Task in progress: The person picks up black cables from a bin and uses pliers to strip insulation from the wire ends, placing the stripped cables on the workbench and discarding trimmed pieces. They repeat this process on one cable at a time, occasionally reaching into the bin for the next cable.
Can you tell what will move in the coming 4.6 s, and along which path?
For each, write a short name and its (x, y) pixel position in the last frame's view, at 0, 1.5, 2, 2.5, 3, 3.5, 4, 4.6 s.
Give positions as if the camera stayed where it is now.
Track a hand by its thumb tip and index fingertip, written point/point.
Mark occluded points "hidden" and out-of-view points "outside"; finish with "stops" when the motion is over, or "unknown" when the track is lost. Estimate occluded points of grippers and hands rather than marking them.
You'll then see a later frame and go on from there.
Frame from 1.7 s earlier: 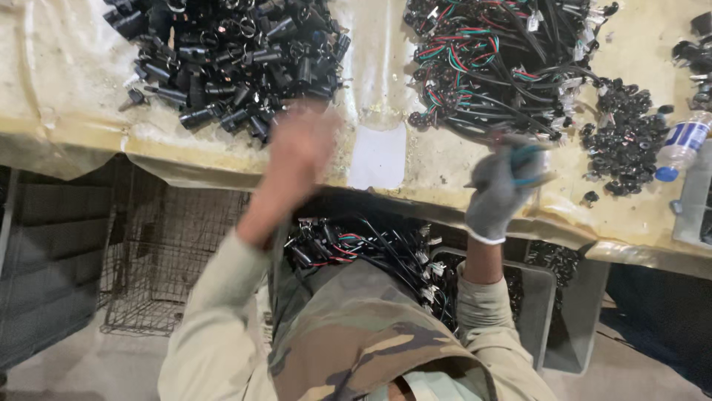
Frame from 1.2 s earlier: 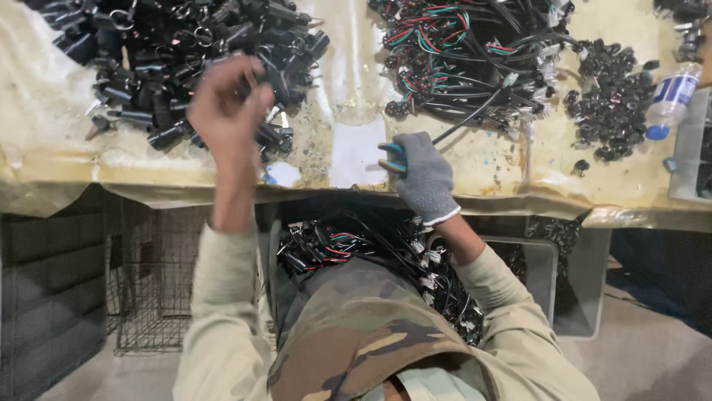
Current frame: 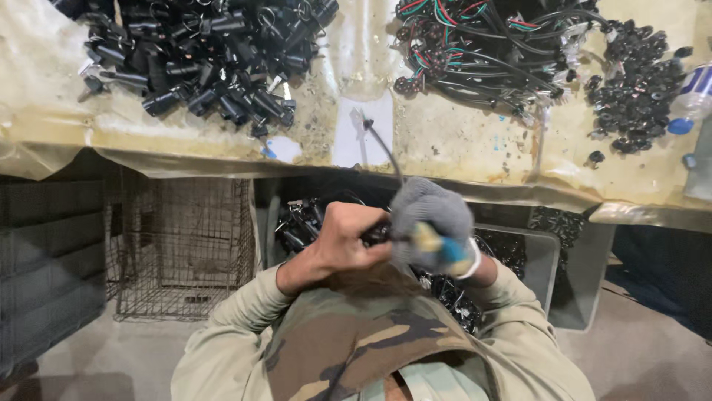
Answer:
blue and yellow handled pliers: (438, 245) (488, 228) (447, 191) outside outside (452, 94) (467, 115) (451, 82)
black ignition lock barrel: (375, 234) (374, 230) (378, 229) (326, 250) (332, 252) (333, 270) hidden hidden
black cable with connector: (393, 162) (389, 160) (391, 156) (386, 236) (389, 245) (397, 272) (368, 242) hidden
bunch of black cables: hidden hidden hidden outside outside (506, 55) (496, 68) hidden
left hand: (387, 230)/(383, 217) (388, 231)/(388, 216) (385, 241)/(376, 231) (350, 266)/(354, 253) (355, 270)/(364, 259) (350, 294)/(365, 284) (318, 262)/(339, 236) (322, 30)/outside
right hand: (397, 225)/(407, 219) (430, 220)/(431, 226) (407, 191)/(411, 200) outside outside (445, 95)/(467, 83) (452, 133)/(476, 107) (435, 84)/(450, 74)

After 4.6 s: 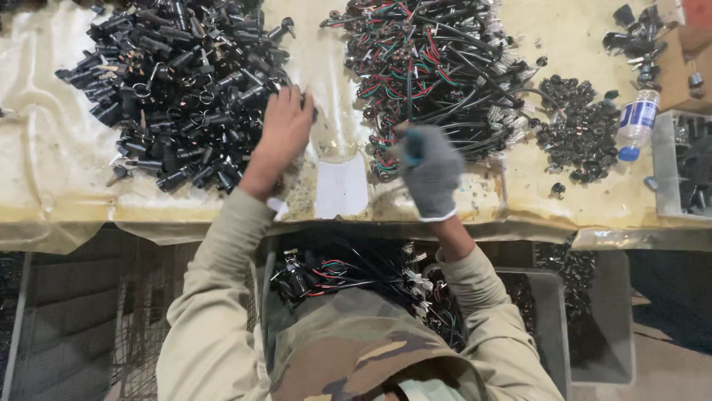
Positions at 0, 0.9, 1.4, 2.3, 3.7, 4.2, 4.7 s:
blue and yellow handled pliers: (407, 143) (346, 208) (406, 204) (444, 282) (358, 198) (379, 264) (453, 268)
black ignition lock barrel: (308, 111) (315, 188) (337, 248) (370, 305) hidden hidden hidden
black cable with connector: hidden (336, 232) (347, 232) (371, 232) hidden hidden hidden
black ignition lock barrel: hidden hidden hidden hidden (321, 200) (354, 273) (370, 301)
black cable with connector: hidden hidden hidden hidden (410, 140) (380, 150) (372, 227)
left hand: (308, 117)/(308, 91) (314, 198)/(317, 173) (358, 259)/(355, 255) (393, 311)/(386, 290) (321, 201)/(329, 177) (374, 293)/(372, 275) (387, 304)/(374, 283)
right hand: (395, 145)/(405, 137) (344, 216)/(347, 194) (359, 224)/(375, 215) (426, 289)/(418, 299) (352, 211)/(360, 191) (368, 285)/(365, 265) (404, 274)/(418, 283)

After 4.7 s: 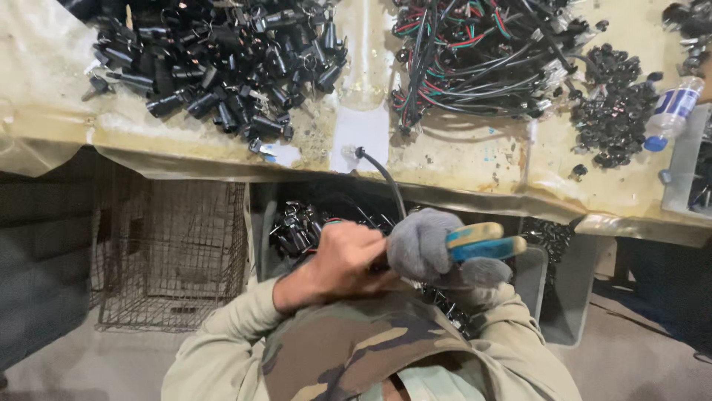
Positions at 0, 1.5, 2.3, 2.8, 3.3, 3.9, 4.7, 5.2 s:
blue and yellow handled pliers: (481, 243) (454, 143) (498, 35) (492, 30) (487, 25) (465, 75) (437, 138) (465, 89)
black ignition lock barrel: (378, 263) (314, 272) hidden hidden hidden hidden hidden hidden
black cable with connector: (393, 187) (381, 301) (373, 246) hidden hidden hidden hidden hidden
black ignition lock barrel: hidden hidden hidden hidden hidden hidden (347, 96) (317, 174)
left hand: (395, 267)/(385, 246) (327, 297)/(339, 296) (334, 265)/(345, 242) (335, 265)/(345, 240) (334, 259)/(344, 234) outside (362, 105)/(343, 87) (338, 181)/(313, 164)
right hand: (429, 244)/(436, 252) (434, 148)/(441, 130) (477, 45)/(498, 42) unknown

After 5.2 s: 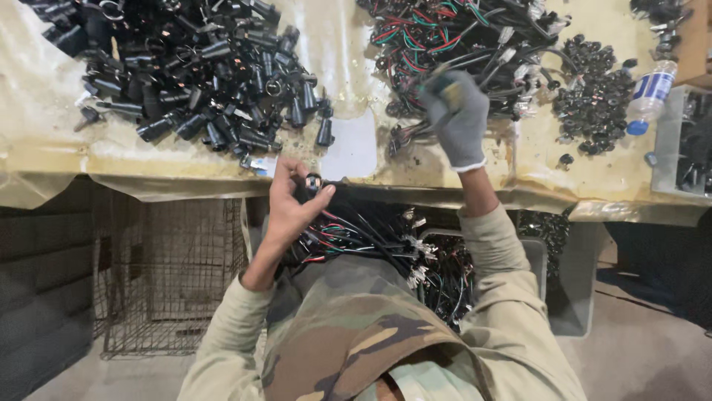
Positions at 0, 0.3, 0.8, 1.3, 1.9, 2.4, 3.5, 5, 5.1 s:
blue and yellow handled pliers: (447, 91) (439, 103) (354, 172) (358, 144) (387, 230) (474, 243) (422, 125) (374, 154) (370, 155)
black ignition lock barrel: (311, 185) (307, 194) (318, 201) (336, 210) (350, 232) (370, 262) hidden hidden hidden
black cable with connector: hidden hidden (410, 100) (407, 77) (356, 150) (363, 189) (366, 249) hidden hidden
black ignition lock barrel: hidden hidden hidden hidden hidden hidden hidden (312, 154) (336, 182)
left hand: (332, 190)/(307, 175) (332, 200)/(317, 186) (315, 192)/(326, 195) (349, 230)/(349, 217) (370, 243)/(365, 228) (379, 263)/(378, 241) (325, 266)/(331, 237) (333, 163)/(317, 140) (344, 195)/(341, 173)
right hand: (420, 97)/(429, 91) (412, 106)/(419, 99) (348, 184)/(354, 159) (357, 152)/(364, 136) (376, 242)/(374, 228) (451, 241)/(433, 253) (395, 125)/(407, 123) (373, 163)/(380, 144) (373, 166)/(374, 147)

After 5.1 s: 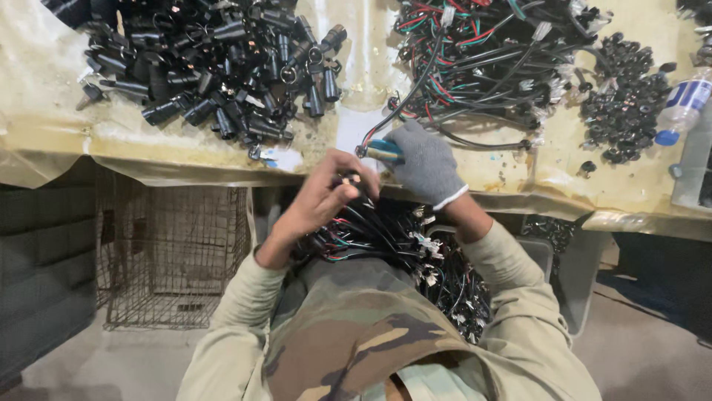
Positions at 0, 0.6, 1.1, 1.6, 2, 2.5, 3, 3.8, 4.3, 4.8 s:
blue and yellow handled pliers: (384, 150) (383, 159) (400, 215) (485, 304) (530, 292) (426, 163) (366, 156) (435, 245) (473, 234) (510, 273)
black ignition lock barrel: (349, 182) (352, 207) (356, 225) (384, 280) (400, 286) (312, 257) hidden hidden hidden hidden
black cable with connector: hidden (453, 115) (395, 150) (409, 195) (419, 207) (364, 274) hidden hidden hidden hidden
black ignition lock barrel: hidden hidden hidden hidden hidden hidden (313, 59) (373, 230) (368, 237) (390, 283)
black cable with connector: (418, 85) (418, 85) (418, 85) (418, 85) (418, 85) (418, 85) (428, 87) (399, 162) (391, 166) (409, 199)
left hand: (358, 196)/(355, 171) (369, 225)/(369, 206) (373, 242)/(371, 218) (400, 287)/(408, 256) (414, 294)/(413, 265) (335, 281)/(342, 272) (349, 96)/(330, 77) (388, 239)/(385, 226) (386, 242)/(380, 231) (409, 291)/(411, 260)
right hand: (386, 162)/(389, 142) (370, 168)/(385, 149) (365, 227)/(370, 213) (428, 319)/(431, 299) (435, 322)/(440, 303) (392, 173)/(401, 161) (363, 168)/(373, 145) (404, 233)/(406, 217) (410, 240)/(414, 235) (439, 299)/(432, 290)

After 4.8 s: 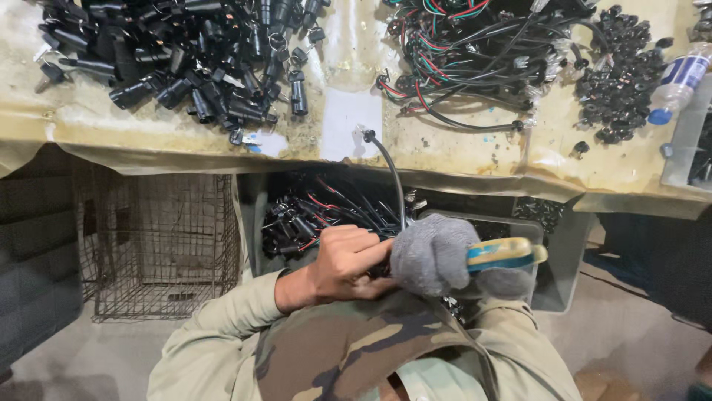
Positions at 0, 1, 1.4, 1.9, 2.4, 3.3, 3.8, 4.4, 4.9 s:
blue and yellow handled pliers: (501, 255) (471, 126) (543, 107) (356, 136) (400, 217) (452, 252) (514, 73) (351, 132) (347, 130)
black ignition lock barrel: (379, 267) (293, 267) hidden hidden hidden hidden hidden hidden hidden
black cable with connector: (396, 180) (365, 281) hidden hidden hidden hidden hidden hidden hidden
black ignition lock barrel: hidden hidden hidden (302, 77) (353, 210) (370, 243) hidden hidden hidden
black cable with connector: (467, 128) (467, 128) (525, 65) (451, 95) (351, 126) (383, 166) (364, 230) hidden hidden
black ignition lock barrel: hidden hidden hidden hidden hidden hidden hidden (299, 116) (335, 177)
left hand: (399, 275)/(400, 243) (334, 271)/(342, 263) (330, 112)/(334, 84) (324, 88)/(314, 60) (373, 221)/(363, 205) (389, 260)/(379, 241) (320, 241)/(341, 208) (314, 131)/(300, 102) (333, 166)/(347, 172)
right hand: (428, 284)/(421, 274) (432, 121)/(434, 125) (517, 82)/(521, 73) (356, 147)/(367, 123) (382, 214)/(387, 197) (417, 255)/(421, 262) (493, 63)/(499, 57) (346, 152)/(354, 119) (340, 147)/(349, 117)

